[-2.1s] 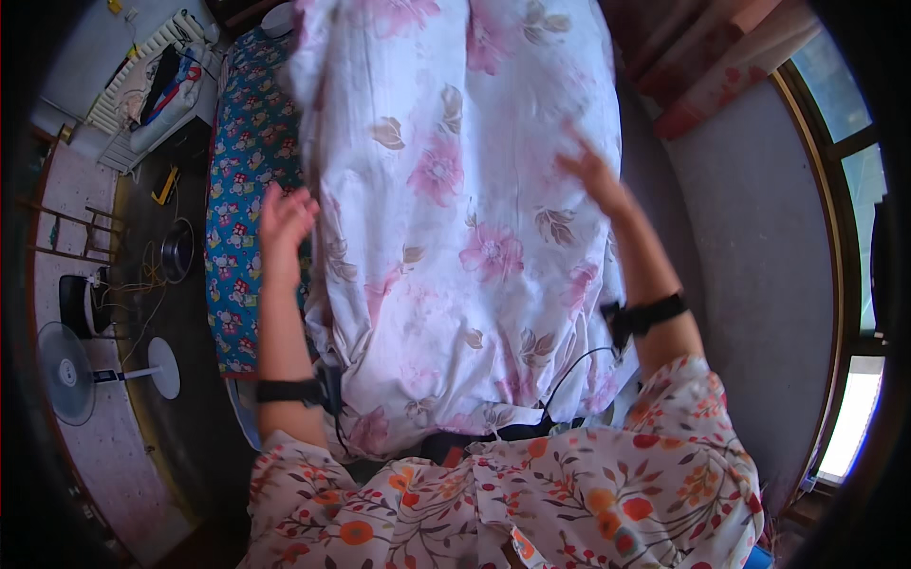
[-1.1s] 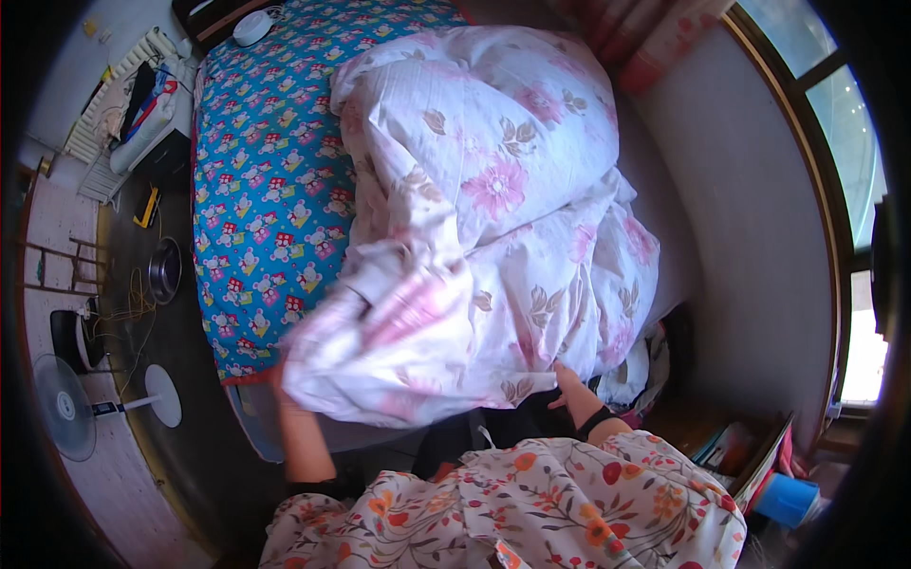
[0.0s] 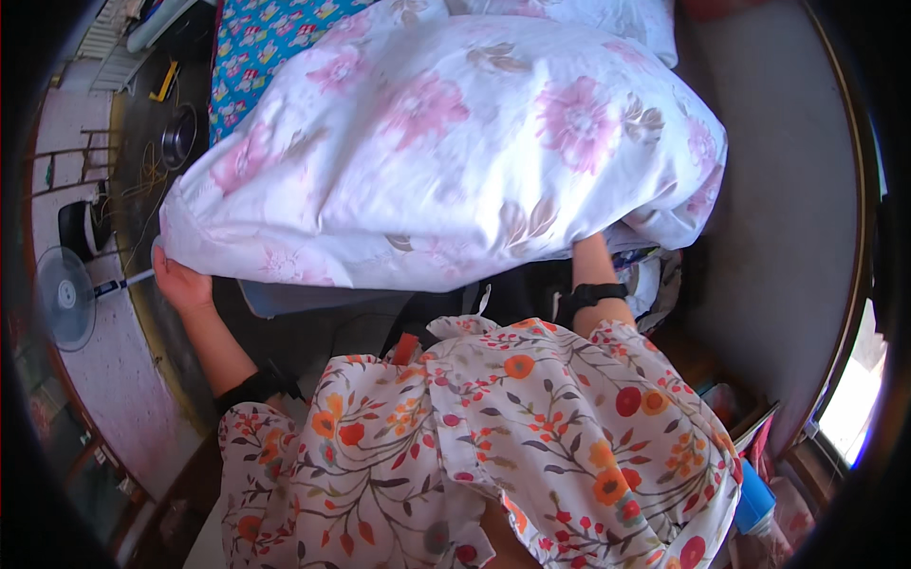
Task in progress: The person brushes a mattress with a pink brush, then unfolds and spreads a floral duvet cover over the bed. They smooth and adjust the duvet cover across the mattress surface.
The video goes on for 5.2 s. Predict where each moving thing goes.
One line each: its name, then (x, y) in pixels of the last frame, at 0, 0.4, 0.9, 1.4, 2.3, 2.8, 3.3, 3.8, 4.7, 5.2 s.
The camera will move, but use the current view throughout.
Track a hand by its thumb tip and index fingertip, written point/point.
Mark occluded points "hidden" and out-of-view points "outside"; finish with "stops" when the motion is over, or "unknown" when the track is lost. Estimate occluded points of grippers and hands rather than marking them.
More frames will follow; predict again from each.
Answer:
white and pink floral duvet cover: (463, 149) (451, 133) (484, 123) (497, 80) outside (474, 74) (474, 131) (464, 144) (360, 112) (339, 141)
left hand: (161, 251)/(173, 227) (225, 244)/(227, 227) (328, 234)/(329, 248) (253, 204)/(270, 192) (172, 96)/(164, 83) (251, 198)/(257, 201) (291, 242)/(291, 251) (303, 257)/(299, 260) (283, 243)/(291, 236) (233, 192)/(245, 183)
right hand: (574, 185)/(560, 185) (733, 171)/(724, 152) (583, 229)/(590, 244) (599, 217)/(576, 206) (730, 6)/(723, 4) (678, 147)/(666, 152) (658, 204)/(654, 215) (659, 217)/(676, 214) (290, 259)/(288, 255) (287, 288)/(291, 287)

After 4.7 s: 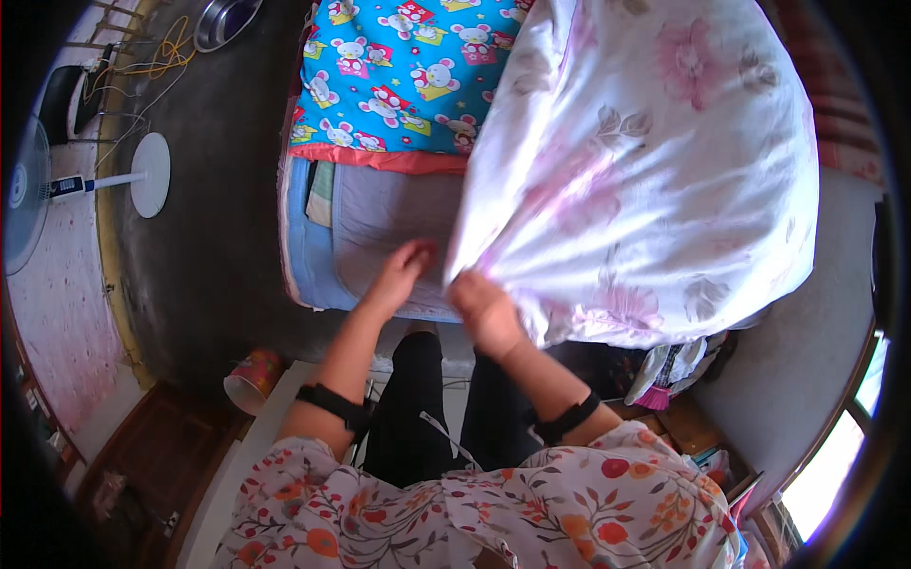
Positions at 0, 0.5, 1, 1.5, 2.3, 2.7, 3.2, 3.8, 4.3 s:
white and pink floral duvet cover: (648, 171) (600, 177) (531, 198) (463, 210) (435, 221) (395, 169) (392, 167) (399, 164) (397, 155)
left hand: (430, 255)/(437, 245) (378, 146)/(395, 138) (310, 170)/(323, 170) (273, 165)/(289, 173) (380, 99)/(372, 64) (312, 44)/(314, 38) (295, 58)/(290, 61) (283, 74)/(291, 69) (296, 114)/(303, 105)
right hand: (463, 298)/(461, 290) (442, 334)/(442, 331) (377, 322)/(390, 311) (417, 299)/(411, 297) (369, 348)/(379, 363) (334, 330)/(343, 331) (335, 341)/(339, 324) (319, 314)/(325, 309) (298, 317)/(308, 306)

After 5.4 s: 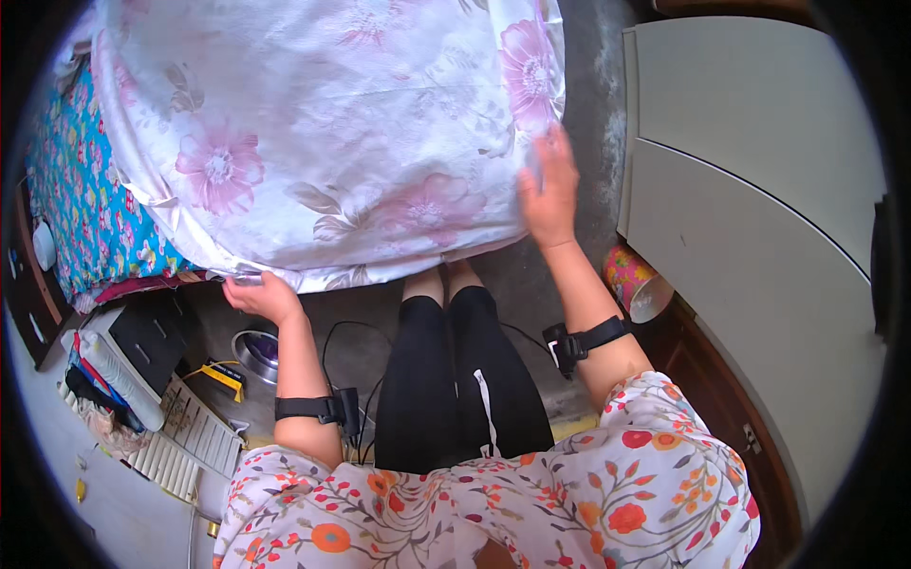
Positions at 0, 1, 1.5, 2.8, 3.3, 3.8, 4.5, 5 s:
white and pink floral duvet cover: (335, 135) (292, 106) (137, 157) (60, 155) (47, 170) (77, 174) (123, 186) (140, 194)
left hand: (260, 270)/(234, 273) (226, 239)/(224, 232) (184, 277)/(191, 272) (131, 309)/(127, 305) (116, 290)/(119, 275) (67, 219)/(77, 211) (78, 275)/(90, 262) (83, 279)/(90, 268)
right hand: (530, 176)/(547, 145) (237, 267)/(220, 259) (145, 232)/(139, 218) (93, 218)/(76, 197) (69, 215)/(73, 210) (81, 286)/(80, 274) (151, 271)/(151, 264) (173, 315)/(180, 315)

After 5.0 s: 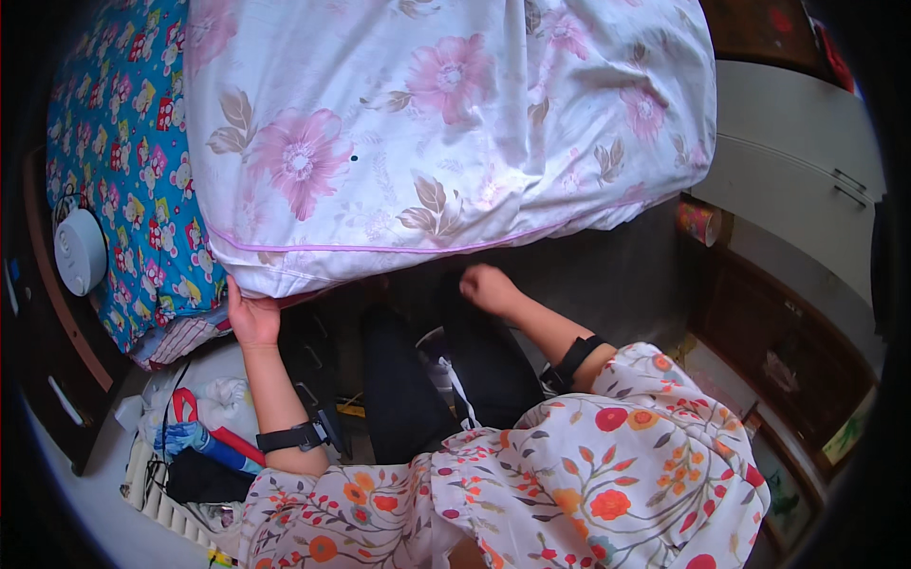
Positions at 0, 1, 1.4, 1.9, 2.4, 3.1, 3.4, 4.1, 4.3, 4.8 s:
white and pink floral duvet cover: (441, 128) (428, 149) (422, 147) (427, 82) (473, 29) (161, 99) (223, 56) (248, 7) (143, 132) (134, 187)
left hand: (227, 277)/(242, 257) (222, 319)/(232, 299) (238, 316)/(234, 309) (386, 292)/(374, 276) (454, 281)/(461, 255) (163, 244)/(191, 218) (209, 239)/(211, 242) (254, 296)/(248, 281) (175, 310)/(175, 301) (147, 357)/(156, 336)
right hand: (473, 286)/(472, 287) (537, 237)/(533, 237) (509, 191)/(517, 192) (313, 234)/(294, 215) (381, 107)/(385, 104) (200, 271)/(195, 268) (292, 253)/(307, 250) (272, 119)/(281, 102) (124, 174)/(126, 161) (108, 212)/(111, 186)

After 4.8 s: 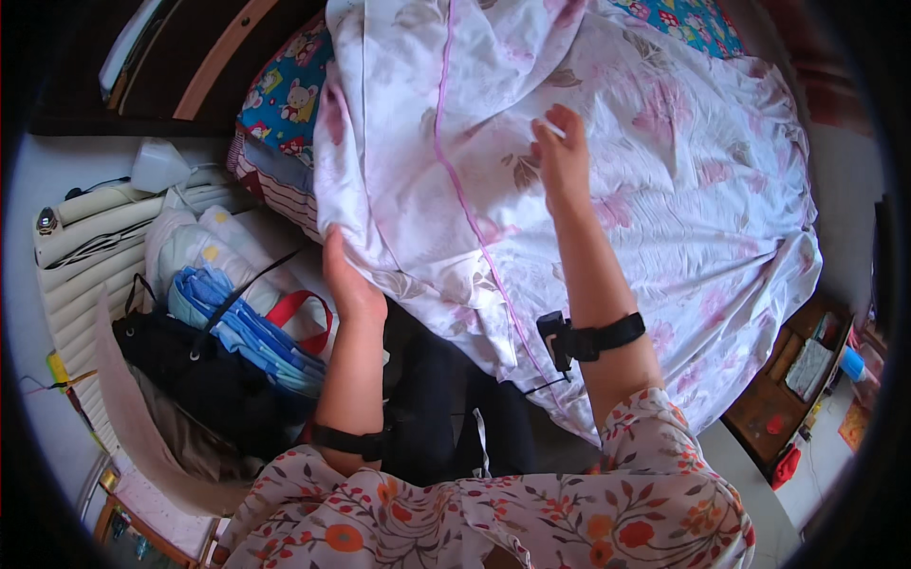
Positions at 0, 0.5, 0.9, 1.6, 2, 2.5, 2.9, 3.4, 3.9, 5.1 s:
white and pink floral duvet cover: (598, 199) (609, 193) (523, 156) (474, 141) (524, 180) (526, 193) (497, 179) (469, 179) (498, 197) (490, 201)
left hand: (333, 226)/(349, 212) (469, 330)/(472, 317) (400, 266)/(387, 257) (295, 232)/(269, 221) (312, 174)/(300, 160) (267, 125)/(242, 93) (268, 127)/(249, 106) (196, 141)/(187, 139) (232, 145)/(202, 137) (248, 167)/(239, 169)
right hand: (533, 120)/(549, 108) (402, 149)/(451, 96) (309, 94)/(300, 82) (249, 140)/(259, 93) (415, 297)/(420, 268) (400, 327)/(392, 313) (412, 264)/(418, 241) (352, 258)/(355, 251) (398, 257)/(406, 230) (392, 295)/(389, 284)

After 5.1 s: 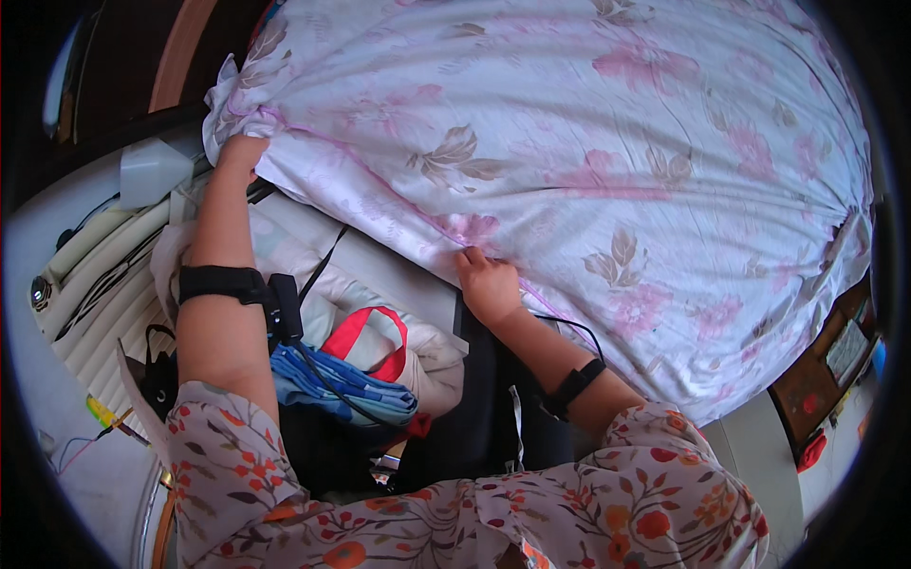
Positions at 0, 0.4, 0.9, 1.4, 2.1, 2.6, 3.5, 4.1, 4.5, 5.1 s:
white and pink floral duvet cover: (576, 156) (572, 177) (569, 157) (521, 140) (569, 165) (612, 226) (661, 281) (676, 266) (703, 299) (722, 335)
left hand: (267, 138)/(257, 141) (228, 135)/(220, 148) (283, 74)/(251, 69) (216, 89)/(206, 91) (276, 94)/(227, 82) (459, 133)/(456, 114) (588, 318)/(619, 290) (558, 303)/(577, 257) (611, 327)/(638, 302) (668, 367)/(685, 347)
right hand: (464, 273)/(461, 260) (431, 284)/(424, 268) (583, 85)/(621, 52) outside (546, 251)/(550, 220) (533, 294)/(536, 287) (619, 350)/(643, 333) (586, 355)/(609, 330) (646, 370)/(661, 356) (680, 391)/(694, 380)

